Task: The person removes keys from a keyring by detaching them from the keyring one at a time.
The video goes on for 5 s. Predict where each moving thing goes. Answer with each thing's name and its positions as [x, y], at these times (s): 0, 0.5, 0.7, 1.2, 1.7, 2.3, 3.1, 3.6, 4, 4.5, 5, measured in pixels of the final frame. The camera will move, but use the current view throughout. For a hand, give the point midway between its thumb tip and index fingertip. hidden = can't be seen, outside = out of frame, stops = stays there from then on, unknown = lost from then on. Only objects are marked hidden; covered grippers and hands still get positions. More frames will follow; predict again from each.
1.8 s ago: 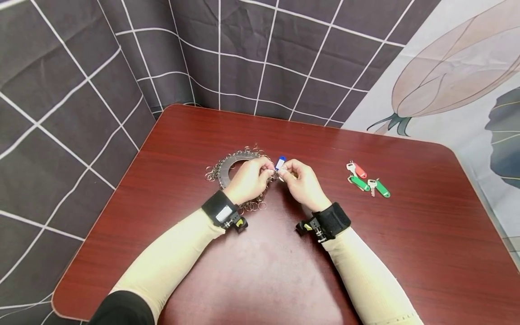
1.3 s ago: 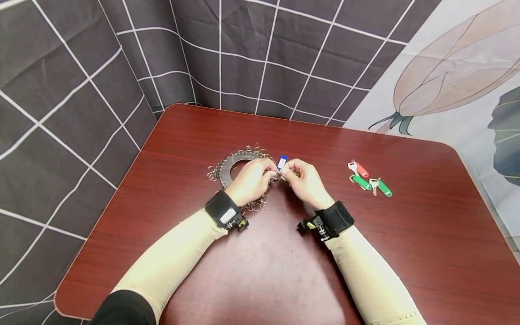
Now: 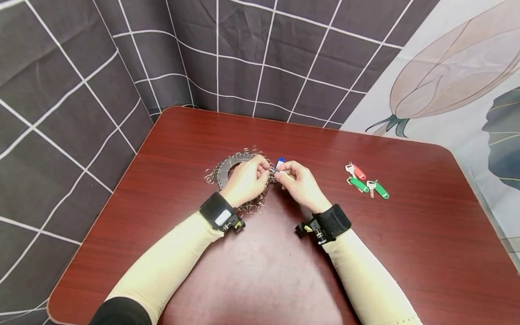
left hand: [270, 171] [272, 171] [274, 172] [278, 178] [276, 177] [275, 173] [277, 179] [275, 175] [276, 175] [278, 180] [277, 179]

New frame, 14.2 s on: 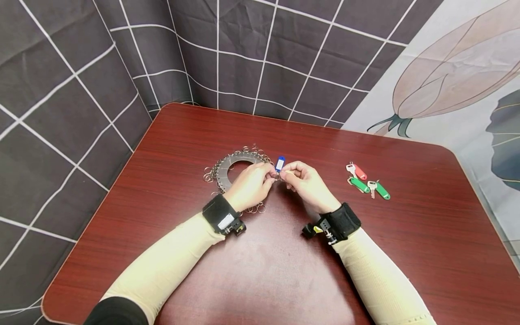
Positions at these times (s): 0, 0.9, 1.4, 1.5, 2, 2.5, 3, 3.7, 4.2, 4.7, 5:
right hand: [285, 173] [284, 175] [286, 172] [286, 172] [281, 177] [284, 175] [286, 171] [282, 177] [284, 175] [294, 169] [312, 170]

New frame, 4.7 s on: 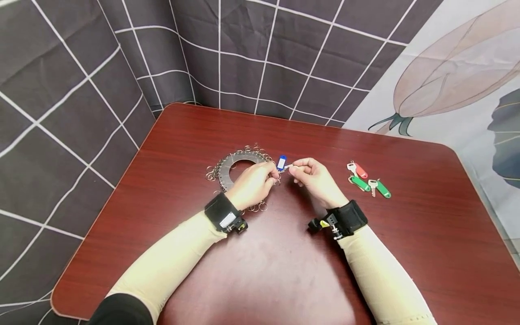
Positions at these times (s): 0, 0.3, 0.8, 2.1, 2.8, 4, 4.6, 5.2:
key with yellow tag: hidden [311, 175] [343, 186] hidden [352, 193] stops
key with blue tag: [281, 163] [281, 163] [281, 163] [281, 163] [280, 167] [293, 175] stops
left hand: [280, 178] [271, 178] [260, 180] [271, 172] [277, 172] [281, 178] [283, 175] [276, 169]
right hand: [294, 168] [313, 169] [350, 183] [315, 172] [283, 170] [294, 179] [294, 176] [287, 175]

